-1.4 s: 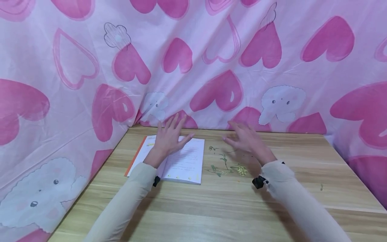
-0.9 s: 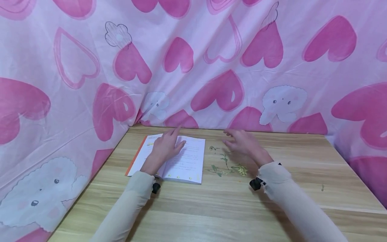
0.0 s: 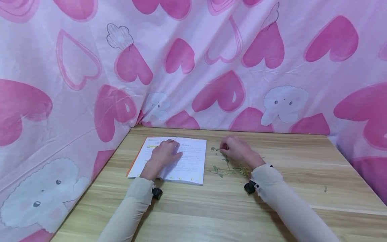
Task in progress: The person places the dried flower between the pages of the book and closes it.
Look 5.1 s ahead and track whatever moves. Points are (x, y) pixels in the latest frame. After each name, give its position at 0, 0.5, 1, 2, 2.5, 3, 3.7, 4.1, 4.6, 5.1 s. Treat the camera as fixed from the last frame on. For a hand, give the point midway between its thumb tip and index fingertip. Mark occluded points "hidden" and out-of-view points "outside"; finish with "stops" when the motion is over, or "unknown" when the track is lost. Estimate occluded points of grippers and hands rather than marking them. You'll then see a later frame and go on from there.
small pale green dried flower: (215, 150) (213, 149) (212, 146) (196, 147) (189, 150) (186, 153) (187, 155) (187, 155) hidden hidden
left hand: (180, 150) (181, 151) (181, 151) (185, 154) (185, 154) (186, 154) (186, 154) (185, 155) (194, 161) (203, 169)
right hand: (221, 151) (222, 151) (222, 151) (204, 152) (197, 154) (195, 156) (201, 147) stops

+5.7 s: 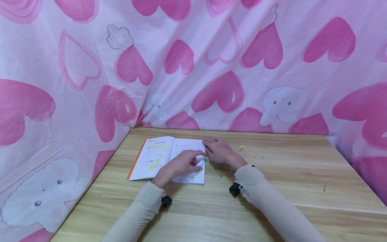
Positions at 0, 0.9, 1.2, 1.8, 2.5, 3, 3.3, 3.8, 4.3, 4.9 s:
left hand: (205, 163) (194, 149) (190, 144) (181, 144) (155, 136) (146, 141) (148, 144) (147, 150) (148, 153) (171, 150)

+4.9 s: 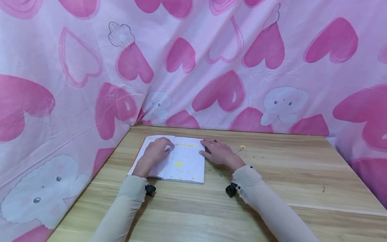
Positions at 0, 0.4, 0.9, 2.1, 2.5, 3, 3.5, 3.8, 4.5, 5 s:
right hand: (201, 148) (203, 144) (215, 144) (239, 154) (243, 155) (245, 157) (245, 156) (245, 157) (247, 158) (250, 160)

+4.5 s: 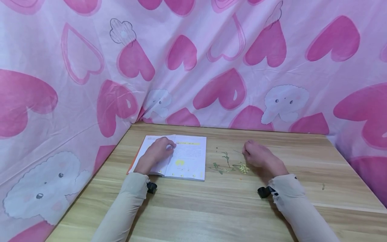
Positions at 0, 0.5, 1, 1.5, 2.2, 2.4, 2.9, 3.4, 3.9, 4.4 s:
left hand: (174, 149) (173, 149) (174, 149) (178, 150) (182, 149) stops
right hand: (248, 156) (251, 158) (248, 156) (239, 152) (215, 150) (210, 150) (198, 147) (193, 148) (190, 149) (198, 146)

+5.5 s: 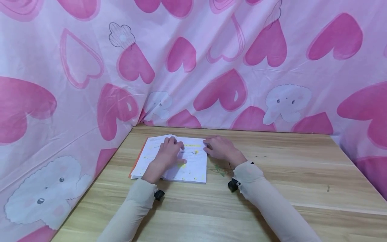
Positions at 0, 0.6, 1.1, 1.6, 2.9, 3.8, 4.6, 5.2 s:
left hand: (185, 156) (203, 165) (204, 159) (201, 154) (175, 134) (160, 131) (147, 137) (147, 147)

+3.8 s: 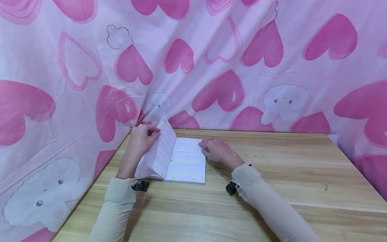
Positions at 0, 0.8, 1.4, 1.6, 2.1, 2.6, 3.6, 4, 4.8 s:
left hand: (158, 132) (145, 138) (145, 148) (147, 151) (158, 150) (172, 149) (176, 150) stops
right hand: (200, 148) (200, 148) (200, 148) (200, 148) (200, 148) (200, 147) (213, 154) (223, 159) (231, 164)

